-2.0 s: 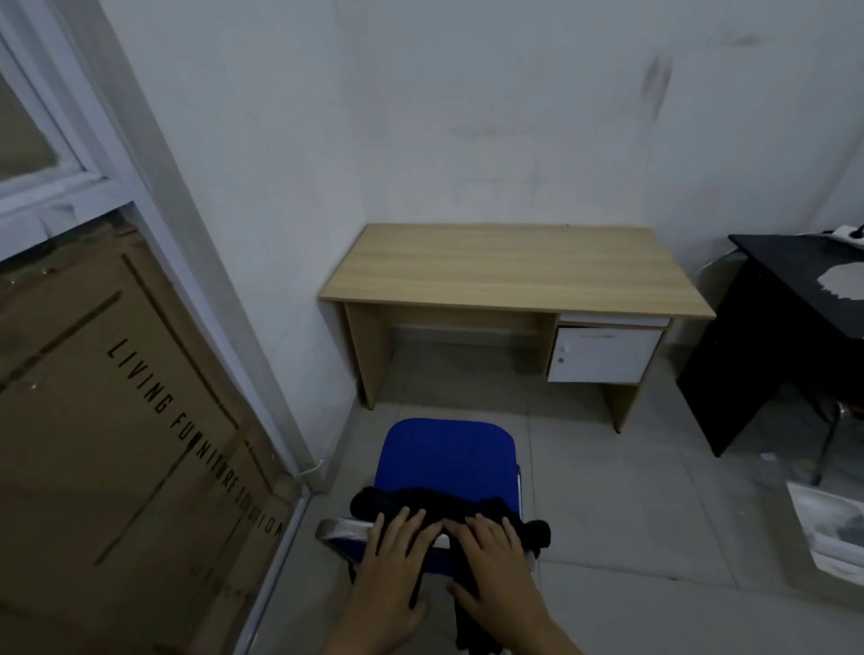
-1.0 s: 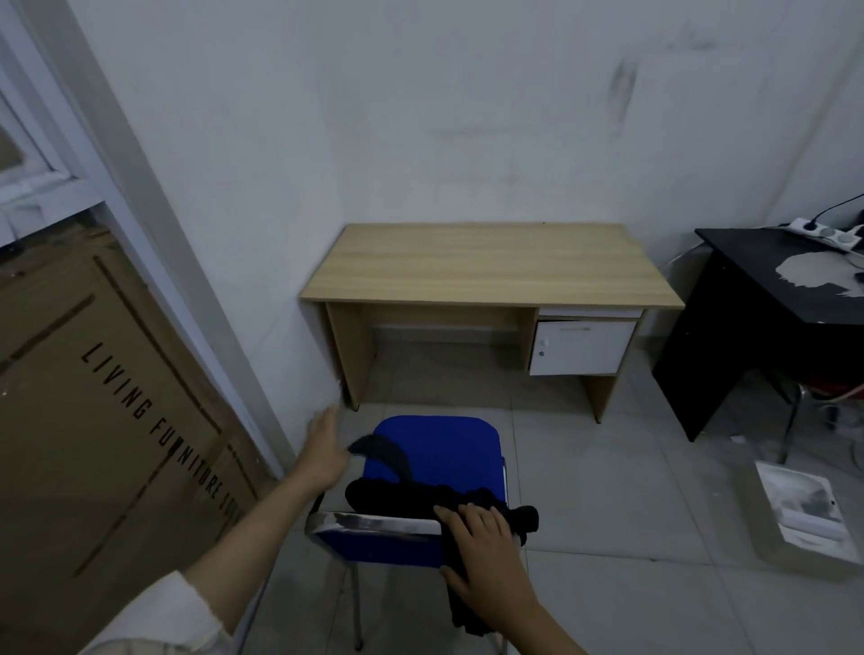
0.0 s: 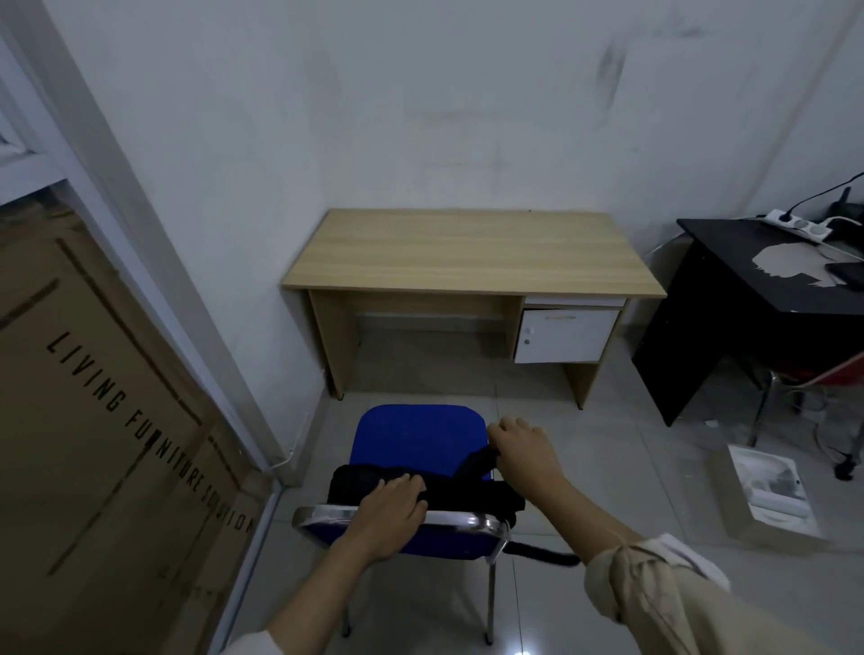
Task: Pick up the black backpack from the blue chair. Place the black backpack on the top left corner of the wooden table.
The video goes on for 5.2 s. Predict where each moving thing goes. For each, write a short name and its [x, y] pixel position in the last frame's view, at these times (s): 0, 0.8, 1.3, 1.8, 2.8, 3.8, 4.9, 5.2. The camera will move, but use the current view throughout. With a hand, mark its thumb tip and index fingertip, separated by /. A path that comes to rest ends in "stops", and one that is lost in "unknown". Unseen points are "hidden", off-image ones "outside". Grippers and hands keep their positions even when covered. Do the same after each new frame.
black backpack: [435, 492] [440, 487] [516, 416] [622, 341] [602, 288] [494, 198] [390, 189] [353, 184]
left hand: [424, 496]/[420, 503] [444, 467]/[447, 462] [496, 322]/[518, 324] [635, 230]/[643, 233] [556, 235]/[559, 234] [456, 174]/[462, 171] [363, 171]/[365, 172] [327, 162]/[328, 163]
right hand: [500, 452]/[493, 436] [493, 462]/[489, 444] [529, 378]/[553, 334] [598, 379]/[631, 346] [610, 276]/[619, 290] [499, 169]/[495, 174] [385, 161]/[388, 171] [348, 153]/[348, 163]

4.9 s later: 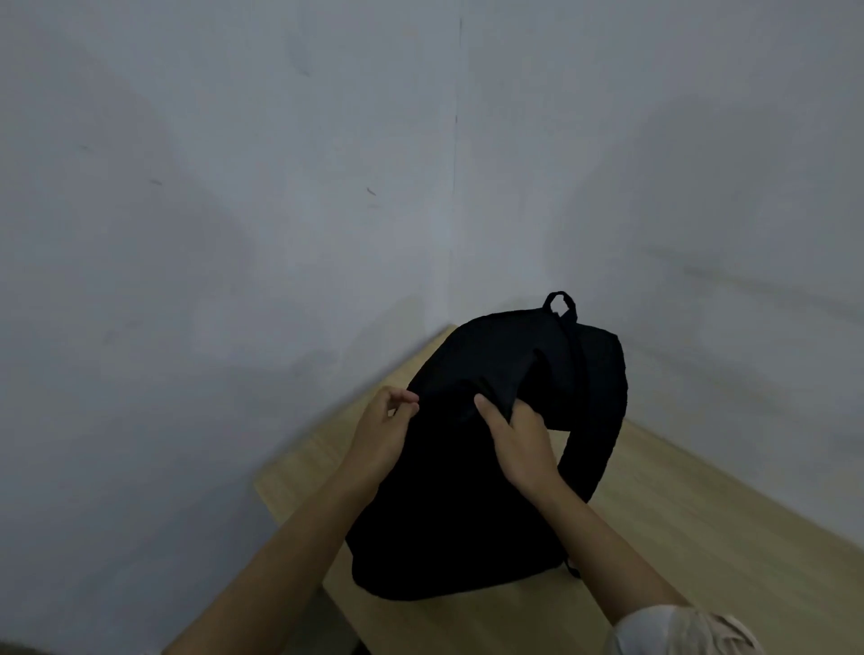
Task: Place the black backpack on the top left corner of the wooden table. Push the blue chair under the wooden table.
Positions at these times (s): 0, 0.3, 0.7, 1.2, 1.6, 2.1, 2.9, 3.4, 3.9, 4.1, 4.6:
black backpack: [466, 456] [428, 387] [434, 377] [439, 378] [439, 392] [429, 403] stops
left hand: [410, 402]/[419, 402] [379, 328]/[386, 326] [396, 352]/[395, 345] [395, 433]/[403, 377] [381, 438]/[402, 385] [373, 455]/[380, 401] outside outside outside outside unknown
right hand: [478, 394]/[476, 417] [434, 319]/[429, 335] [442, 367]/[458, 357] [413, 435]/[441, 408] [391, 456]/[422, 430] [414, 492]/[426, 453] outside outside outside outside unknown

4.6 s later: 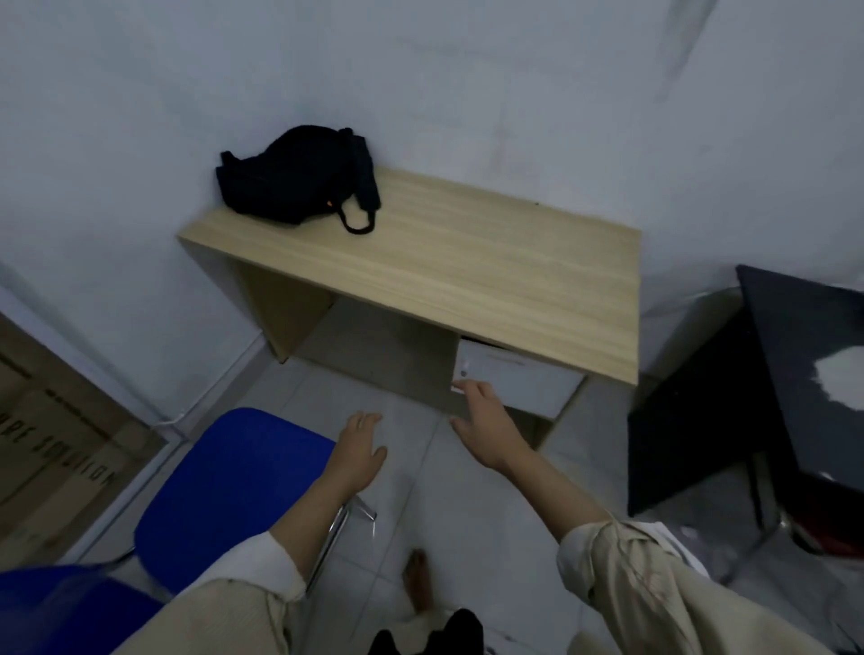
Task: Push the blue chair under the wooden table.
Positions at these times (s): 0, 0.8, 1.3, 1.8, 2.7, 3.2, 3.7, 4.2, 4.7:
blue chair with metal frame: [223, 520] [223, 520] [223, 520] [223, 520] [223, 520] [223, 520] [346, 358] [346, 356] [382, 368]
left hand: [383, 446]/[376, 414] [162, 610]/[166, 554] outside outside [111, 428]/[90, 442] [212, 343]/[207, 356] [256, 288]/[247, 301] [285, 246]/[279, 257] [303, 250]/[301, 263]
right hand: [454, 417]/[456, 383] [235, 607]/[252, 552] outside outside [98, 476]/[124, 462] [212, 378]/[228, 372] [254, 315]/[269, 314] [281, 266]/[294, 267] [302, 273]/[315, 269]

